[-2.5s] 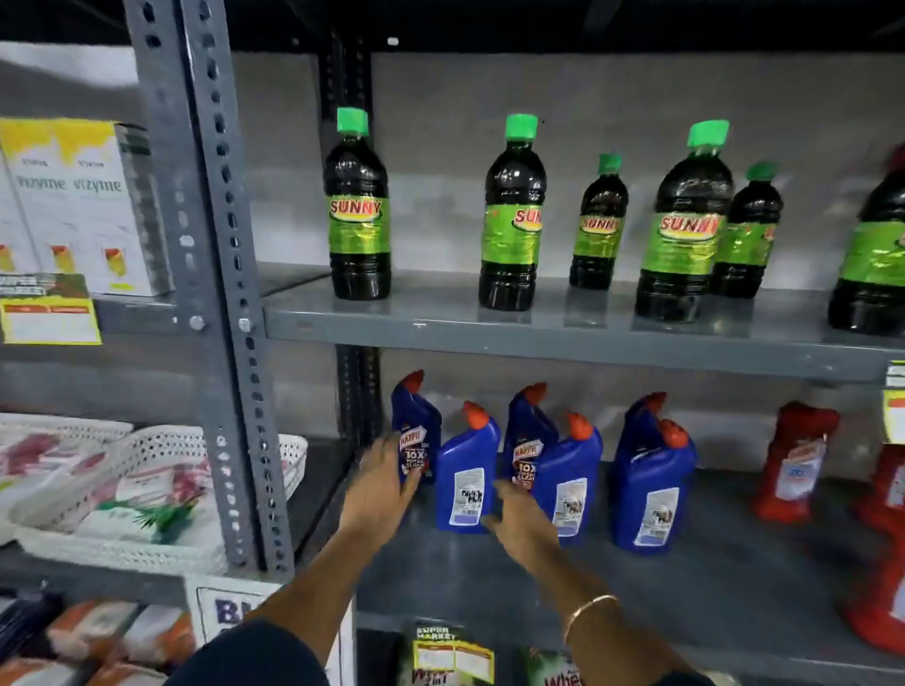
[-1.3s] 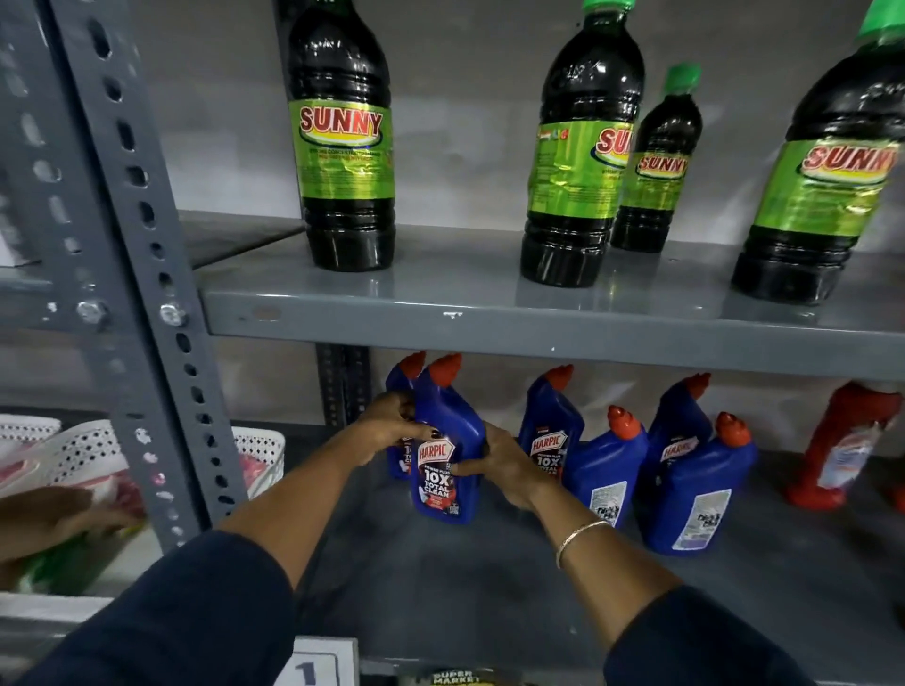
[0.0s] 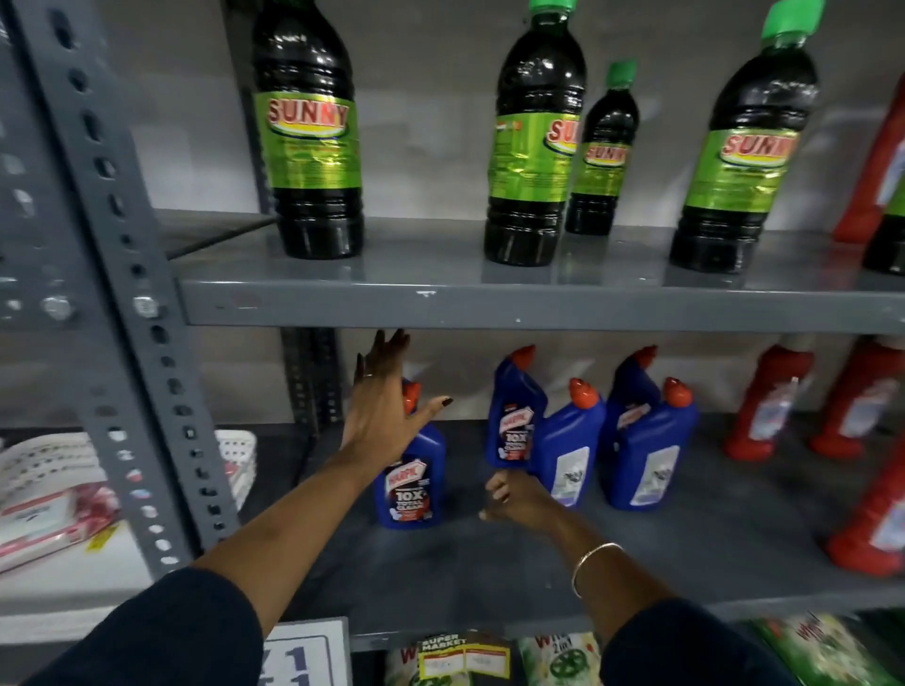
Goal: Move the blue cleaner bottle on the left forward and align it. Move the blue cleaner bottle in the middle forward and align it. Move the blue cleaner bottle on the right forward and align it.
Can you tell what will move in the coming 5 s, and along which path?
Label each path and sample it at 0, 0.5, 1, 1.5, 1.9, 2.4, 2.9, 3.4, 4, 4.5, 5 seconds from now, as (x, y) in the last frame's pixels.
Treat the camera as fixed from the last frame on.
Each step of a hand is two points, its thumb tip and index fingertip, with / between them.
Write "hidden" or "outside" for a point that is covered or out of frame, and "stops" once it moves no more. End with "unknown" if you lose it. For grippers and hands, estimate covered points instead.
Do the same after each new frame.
blue Harpic bottle with orange cap: (568, 448) (564, 453) (549, 407) (542, 422) (544, 458) (552, 458) (545, 452) stops
blue Harpic bottle with orange cap: (652, 448) (652, 448) (652, 448) (652, 448) (652, 448) (652, 448) (654, 452) (641, 437) (672, 417) (665, 452) (670, 456)
left hand: (453, 401)/(418, 335) (567, 454)/(551, 422) (568, 396)/(535, 387) (537, 431)/(522, 399) (551, 465)/(533, 438) (571, 460)/(541, 420) (670, 439)/(648, 399) (661, 427)/(637, 421) (661, 405)/(653, 393) (682, 455)/(659, 427) (676, 479)/(658, 459)
right hand: (482, 516)/(492, 494) (565, 491)/(573, 467) (525, 463)/(559, 420) (543, 472)/(543, 435) (562, 506)/(549, 460) (571, 508)/(565, 477) (668, 501)/(677, 472) (653, 467)/(650, 443) (681, 454)/(673, 419) (697, 497)/(660, 461) (686, 500)/(667, 469)

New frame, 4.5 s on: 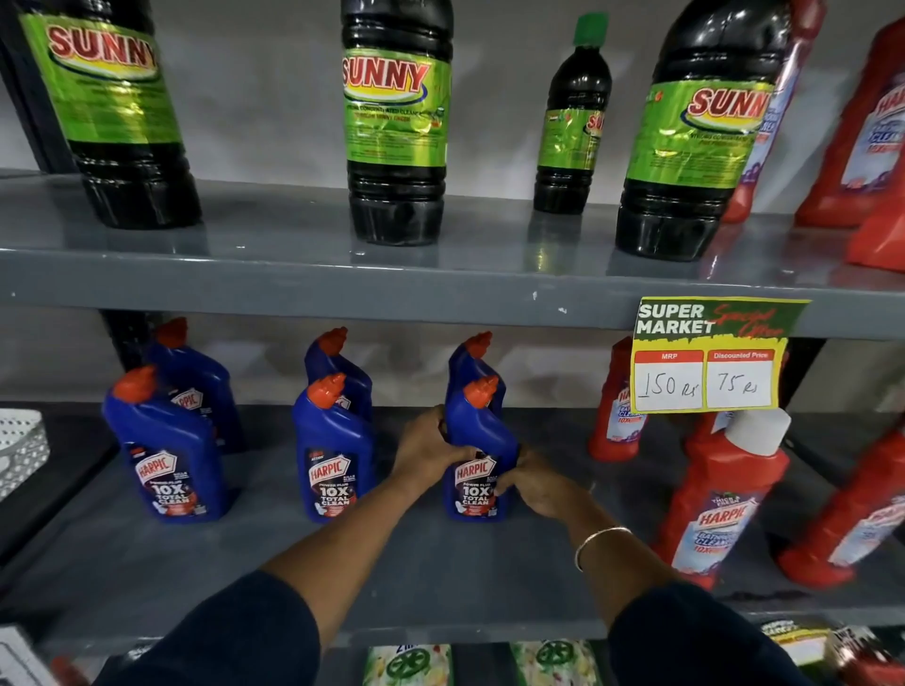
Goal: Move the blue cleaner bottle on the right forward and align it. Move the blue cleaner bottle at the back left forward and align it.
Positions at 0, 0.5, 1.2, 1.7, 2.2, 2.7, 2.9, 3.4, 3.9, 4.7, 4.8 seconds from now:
blue Harpic bottle with orange cap: (164, 450) (164, 450) (164, 450) (164, 450) (164, 450) (164, 450) (168, 453) (193, 470) (175, 514) (127, 510) (123, 511)
blue Harpic bottle with orange cap: (334, 451) (334, 451) (334, 451) (340, 454) (353, 508) (362, 510) stops
blue Harpic bottle with orange cap: (478, 451) (480, 456) (486, 505) stops
left hand: (479, 455)/(467, 424) (473, 481)/(466, 458) (438, 530)/(424, 512) (317, 465)/(309, 459) (324, 519)/(322, 505) (196, 507)/(174, 511) (142, 472)/(106, 460) (139, 482)/(138, 474) (109, 537)/(120, 510) (51, 537)/(67, 501) (46, 543)/(61, 507)
right hand: (499, 502)/(480, 459) (480, 505)/(480, 469) (519, 609)/(542, 606) (340, 476)/(364, 458) (351, 528)/(366, 522) (243, 579)/(279, 591) (170, 526)/(234, 484) (151, 487)/(186, 470) (126, 541)/(171, 521) (94, 588)/(152, 545) (94, 590)/(151, 545)

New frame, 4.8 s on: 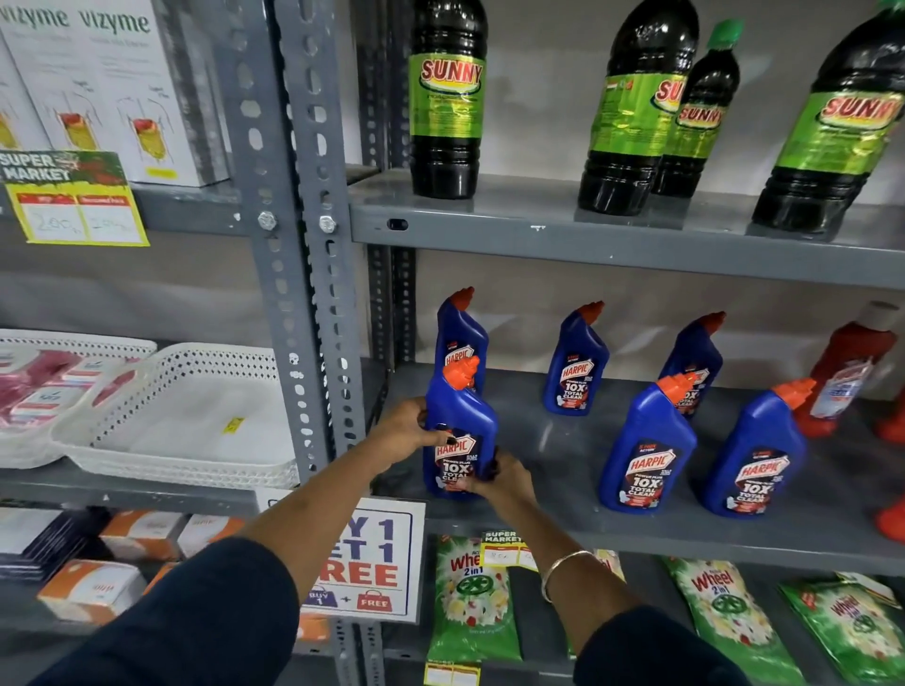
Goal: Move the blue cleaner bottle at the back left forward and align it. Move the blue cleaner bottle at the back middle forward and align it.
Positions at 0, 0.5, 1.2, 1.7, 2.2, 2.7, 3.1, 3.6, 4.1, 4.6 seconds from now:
blue Harpic bottle with orange cap: (646, 447) (646, 447) (646, 447) (637, 446) (617, 446) (611, 447) stops
left hand: (450, 444)/(450, 420) (437, 484)/(431, 452) (444, 491)/(419, 457) (580, 505)/(565, 473) (598, 498)/(581, 463) (592, 502)/(568, 467) (678, 550)/(659, 506) (736, 498)/(702, 479) (744, 509)/(714, 483) (741, 504)/(711, 479)
right hand: (454, 486)/(473, 460) (461, 495)/(475, 471) (488, 488)/(507, 472) (639, 511)/(658, 497) (621, 508)/(634, 490) (617, 509)/(628, 481) (747, 528)/(759, 522) (750, 510)/(753, 495) (764, 520)/(764, 499) (757, 515)/(759, 493)

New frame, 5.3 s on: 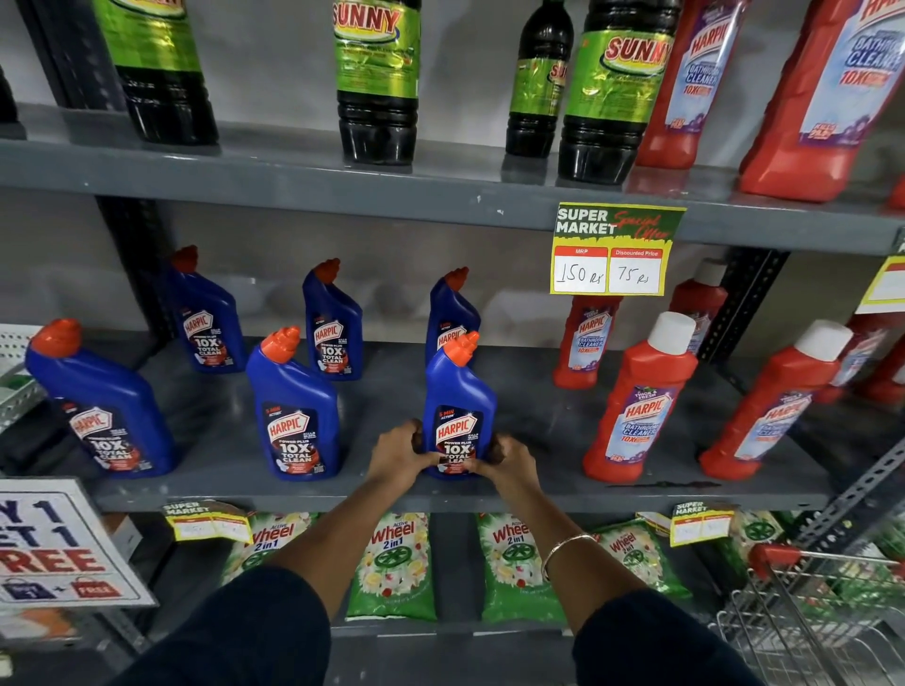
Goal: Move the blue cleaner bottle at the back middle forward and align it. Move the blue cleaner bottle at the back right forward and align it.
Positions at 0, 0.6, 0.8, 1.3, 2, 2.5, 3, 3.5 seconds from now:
left hand: (441, 458)/(427, 433) (274, 477)/(261, 471) (278, 472)/(269, 450) (280, 467)/(276, 450) (181, 412)/(139, 383) (80, 418)/(75, 387) (78, 417)/(79, 385) (87, 416)/(88, 384)
right hand: (461, 466)/(480, 445) (343, 475)/(359, 450) (318, 481)/(341, 455) (323, 472)/(341, 457) (263, 445)/(286, 434) (132, 448)/(170, 419) (125, 437)/(157, 420) (122, 437)/(160, 418)

